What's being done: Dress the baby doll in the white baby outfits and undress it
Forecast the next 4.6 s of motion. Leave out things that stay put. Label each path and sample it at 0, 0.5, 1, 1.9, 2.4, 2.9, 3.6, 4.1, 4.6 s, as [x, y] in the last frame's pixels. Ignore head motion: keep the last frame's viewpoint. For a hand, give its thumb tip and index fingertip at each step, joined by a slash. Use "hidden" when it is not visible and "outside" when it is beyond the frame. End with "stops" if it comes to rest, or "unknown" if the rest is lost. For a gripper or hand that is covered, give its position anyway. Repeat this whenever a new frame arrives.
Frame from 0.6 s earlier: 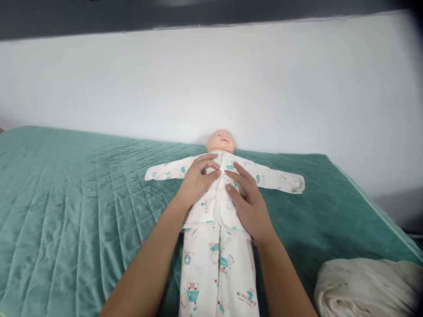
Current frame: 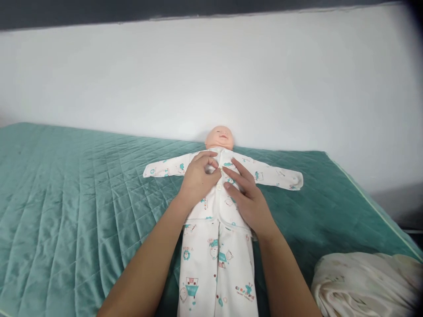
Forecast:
left hand: [217, 170]/[219, 169] [216, 170]/[219, 170] [217, 168]/[222, 168] [219, 186]/[218, 187] [219, 189]/[216, 191] [215, 188]/[216, 191] [214, 188]/[214, 190] [220, 190]/[216, 187] [217, 186]/[217, 187]
right hand: [225, 183]/[222, 169] [227, 182]/[223, 171] [227, 182]/[225, 167] [229, 183]/[227, 184] [225, 187]/[222, 186] stops

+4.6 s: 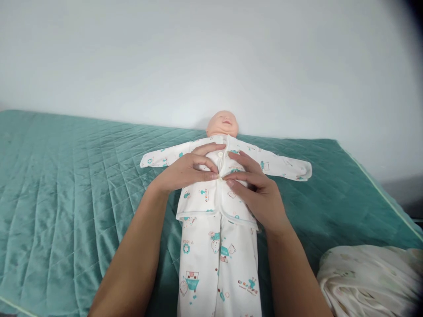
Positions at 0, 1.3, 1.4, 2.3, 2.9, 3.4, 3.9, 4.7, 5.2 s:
left hand: [220, 176]/[220, 177] [220, 181]/[219, 179] [220, 181]/[219, 179] [221, 181]/[220, 178] [225, 181]/[221, 177] [228, 177]/[244, 169] [227, 167]/[224, 168] [211, 157]/[220, 147] [187, 152]/[193, 142]
right hand: [229, 180]/[225, 178] [229, 181]/[224, 179] [229, 181]/[224, 178] [228, 181]/[224, 178] [228, 180]/[223, 178] [236, 173]/[239, 172] [276, 164]/[276, 172] [254, 168]/[262, 151] [249, 165]/[252, 158]

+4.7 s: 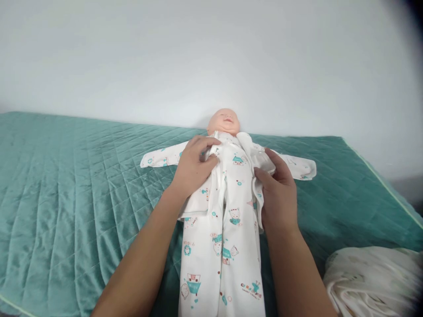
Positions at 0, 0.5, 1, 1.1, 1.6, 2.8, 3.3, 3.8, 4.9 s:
white printed baby shirt: [221, 172] [220, 167] [220, 166] [219, 166] [182, 170] [180, 172] [184, 186] [182, 182] [189, 177]
baby doll: [224, 176] [224, 176] [224, 176] [224, 176] [224, 176] [224, 176] [224, 176] [224, 176] [236, 175]
left hand: [211, 157]/[221, 146] [187, 152]/[193, 141] [197, 152]/[195, 149] [191, 156]/[191, 149] [162, 153]/[172, 145] [171, 147]/[176, 141] [185, 155]/[192, 139] [185, 156]/[187, 141] [171, 149]/[178, 141]
right hand: [256, 167]/[264, 150] [251, 164]/[254, 157] [253, 164]/[255, 158] [250, 164]/[253, 158] [278, 173]/[281, 160] [273, 148]/[268, 141] [252, 145]/[247, 151] [241, 133]/[235, 124] [195, 149]/[192, 142]

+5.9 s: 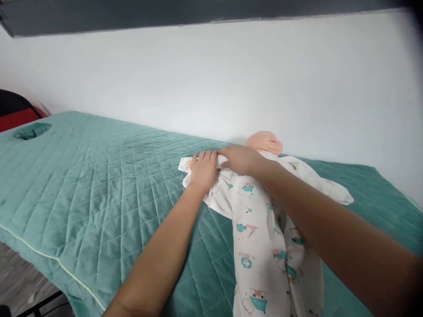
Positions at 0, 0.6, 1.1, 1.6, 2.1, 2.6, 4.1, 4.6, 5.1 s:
white printed baby shirt: [221, 191] [292, 186] [294, 198] [289, 197] [288, 202] [283, 200] [297, 203] stops
white printed baby pants: [274, 242] [274, 242] [274, 242] [274, 242] [274, 242] [274, 242] [255, 251] [259, 267] [259, 297]
baby doll: [266, 192] [250, 188] [249, 184] [241, 180] [237, 179] [231, 174] [251, 183] stops
left hand: [213, 164]/[216, 155] [200, 168]/[207, 153] [282, 171]/[284, 172] [284, 174]/[283, 168] [286, 178]/[287, 170] [275, 162]/[279, 157] [236, 181]/[245, 168] [236, 184]/[243, 187] [228, 190]/[235, 195]
right hand: [221, 163]/[217, 156] [288, 180]/[286, 164] [306, 180]/[305, 171] [310, 179]/[305, 173] [310, 178]/[301, 178] [319, 176]/[316, 170] [257, 183]/[260, 164] [262, 190]/[273, 198] [284, 242]/[297, 268]

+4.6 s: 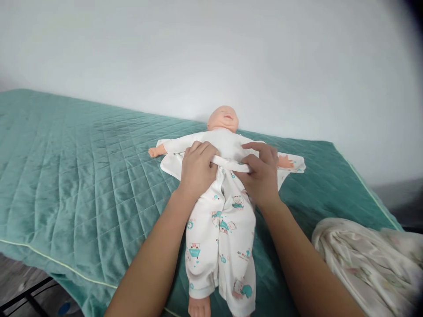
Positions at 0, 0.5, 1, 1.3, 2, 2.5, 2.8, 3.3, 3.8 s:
white printed baby pants: [223, 225] [220, 242] [220, 246] [220, 240] [219, 222] [217, 227] [217, 227] [213, 230] [213, 233]
left hand: [210, 160]/[216, 162] [203, 166]/[208, 169] [188, 207]/[196, 206] [187, 196]/[191, 182] [193, 177]/[199, 168] [188, 205]/[197, 203] [187, 203]/[196, 199] [183, 209]/[194, 205] [180, 222]/[192, 218]
right hand: [234, 163]/[242, 169] [247, 204]/[256, 223] [243, 192]/[258, 209] [238, 208]/[242, 202] [236, 182]/[238, 181] [237, 187]/[240, 191] [236, 196]/[238, 198] [228, 208]/[232, 215] [230, 218]/[232, 220]

